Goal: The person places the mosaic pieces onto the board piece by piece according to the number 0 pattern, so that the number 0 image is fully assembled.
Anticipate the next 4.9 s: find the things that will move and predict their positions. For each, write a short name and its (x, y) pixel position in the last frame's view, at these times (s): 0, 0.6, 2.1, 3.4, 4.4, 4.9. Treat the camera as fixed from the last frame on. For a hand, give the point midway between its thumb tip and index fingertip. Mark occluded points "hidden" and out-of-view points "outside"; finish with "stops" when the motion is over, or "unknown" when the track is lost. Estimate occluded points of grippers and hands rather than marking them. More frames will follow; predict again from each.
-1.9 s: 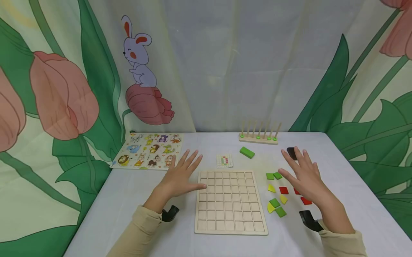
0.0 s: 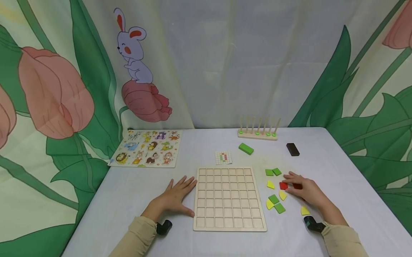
red square tile: (283, 186) (262, 166) (225, 175) (225, 178) stops
right hand: (286, 186) (266, 167) (228, 175) (228, 178) (228, 179) (234, 172)

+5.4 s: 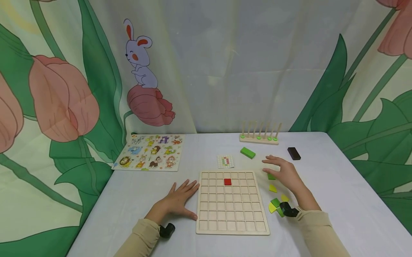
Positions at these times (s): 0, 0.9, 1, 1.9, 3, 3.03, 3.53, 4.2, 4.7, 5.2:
yellow quarter-circle tile: (285, 198) (285, 198) (285, 198) (284, 197) (237, 171) (235, 171) (222, 177) (220, 180) stops
right hand: (266, 167) (285, 190) (285, 194) (285, 197) (238, 172) (236, 172) (222, 177) (220, 182) stops

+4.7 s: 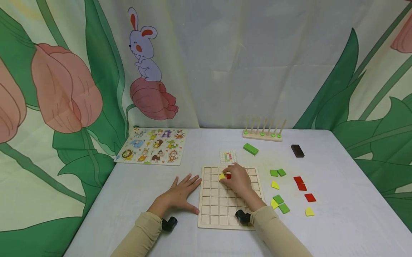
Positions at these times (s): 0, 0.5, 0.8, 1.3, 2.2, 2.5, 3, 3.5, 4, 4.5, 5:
right hand: (224, 178) (225, 178) (226, 178) (227, 177) (256, 168) (274, 168) (280, 173) (278, 183) stops

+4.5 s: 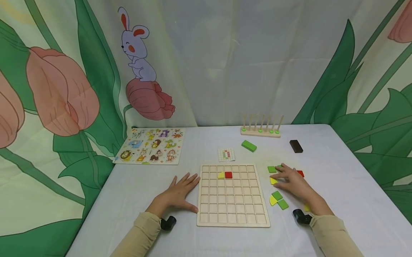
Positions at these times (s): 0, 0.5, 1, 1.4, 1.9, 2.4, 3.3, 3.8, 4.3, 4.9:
yellow quarter-circle tile: (273, 181) (273, 181) (272, 180) (271, 175) (255, 168) (238, 171) (235, 174) stops
right hand: (276, 182) (275, 182) (276, 181) (274, 177) (257, 169) (240, 172) (238, 176) (237, 174) (237, 176) (240, 178)

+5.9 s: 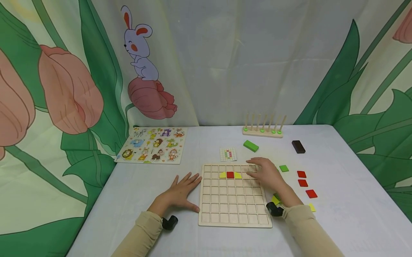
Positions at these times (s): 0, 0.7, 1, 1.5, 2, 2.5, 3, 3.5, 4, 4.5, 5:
green square tile: (273, 169) (273, 169) (273, 169) (274, 169) (274, 167) (270, 159) (244, 168) (225, 181) stops
right hand: (250, 168) (272, 165) (274, 166) (275, 169) (276, 167) (272, 160) (245, 170) (226, 182) stops

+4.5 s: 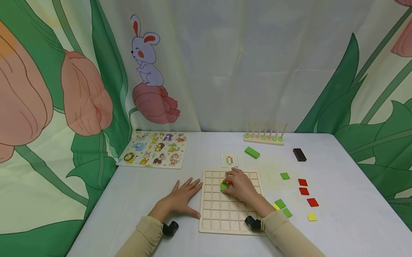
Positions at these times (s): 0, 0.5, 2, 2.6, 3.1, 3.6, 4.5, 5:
green square tile: (285, 176) (285, 176) (285, 176) (285, 176) (285, 176) (285, 172) (255, 170) (231, 187)
right hand: (225, 189) (225, 189) (290, 168) (288, 176) (288, 177) (289, 172) (258, 172) (234, 188)

